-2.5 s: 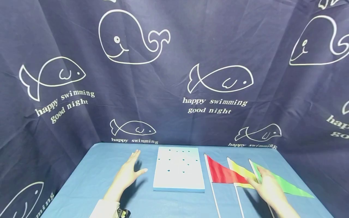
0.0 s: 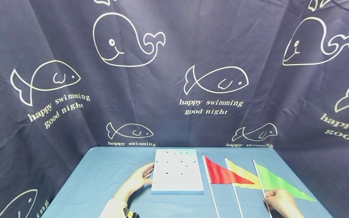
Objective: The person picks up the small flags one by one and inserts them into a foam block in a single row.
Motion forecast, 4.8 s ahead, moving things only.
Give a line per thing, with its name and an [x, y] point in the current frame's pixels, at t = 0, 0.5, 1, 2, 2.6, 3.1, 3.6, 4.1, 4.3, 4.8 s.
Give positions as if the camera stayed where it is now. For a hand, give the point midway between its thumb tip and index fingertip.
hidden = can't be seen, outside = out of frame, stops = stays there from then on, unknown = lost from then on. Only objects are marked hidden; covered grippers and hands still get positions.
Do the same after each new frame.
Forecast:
green triangular flag: [270, 180] hidden hidden [269, 168] [268, 148] [258, 144] [256, 134] [251, 130] [251, 130] [250, 127]

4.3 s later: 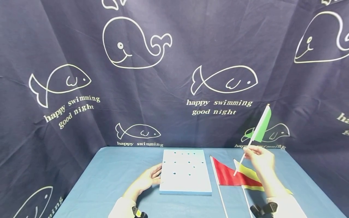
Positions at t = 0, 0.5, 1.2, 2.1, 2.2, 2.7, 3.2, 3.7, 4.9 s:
green triangular flag: [260, 130] [260, 128] [254, 126] [232, 116] [229, 116] [219, 113] [213, 113] [208, 114] [192, 122]
right hand: [248, 148] [246, 145] [236, 141] [217, 134] [215, 134] [205, 131] [199, 131] [195, 133] [181, 140]

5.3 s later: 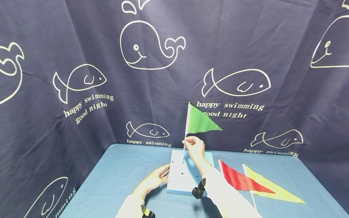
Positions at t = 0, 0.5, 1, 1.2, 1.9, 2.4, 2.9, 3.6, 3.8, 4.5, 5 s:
right hand: [187, 142] [188, 141] [188, 143] [187, 144] [187, 146] [186, 147] [191, 147] [206, 149] [211, 152] [225, 159] [235, 166]

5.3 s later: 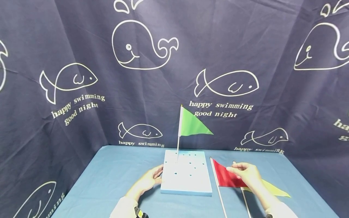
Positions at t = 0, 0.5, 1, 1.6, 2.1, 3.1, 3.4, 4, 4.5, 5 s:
yellow triangular flag: [267, 187] [267, 187] [267, 187] [252, 176] [258, 179] [255, 155] [246, 146] [236, 138] [233, 134] [229, 129]
right hand: [234, 169] [241, 182] [243, 192] [249, 200] [255, 199] [251, 171] [245, 163] [236, 154] [229, 149] [222, 145]

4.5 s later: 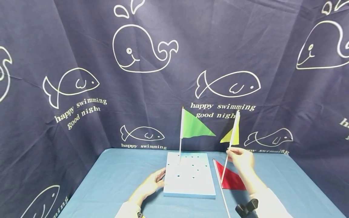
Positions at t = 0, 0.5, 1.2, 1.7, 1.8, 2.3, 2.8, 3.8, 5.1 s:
yellow triangular flag: [232, 136] [229, 131] [224, 128] [222, 127] [222, 127] [220, 127] stops
right hand: [232, 150] [224, 146] [216, 142] [214, 141] [214, 141] [213, 142] [212, 143] [214, 146] [229, 184]

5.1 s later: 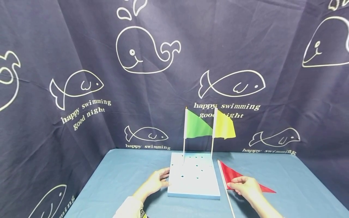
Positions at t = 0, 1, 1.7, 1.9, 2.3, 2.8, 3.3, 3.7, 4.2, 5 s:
red triangular flag: [232, 176] [232, 176] [236, 179] [237, 180] [241, 178] [248, 175] [251, 155] [242, 145] [241, 138] [240, 136]
right hand: [234, 185] [235, 201] [236, 202] [238, 202] [238, 197] [244, 189] [250, 175] [245, 163] [240, 156] [237, 153]

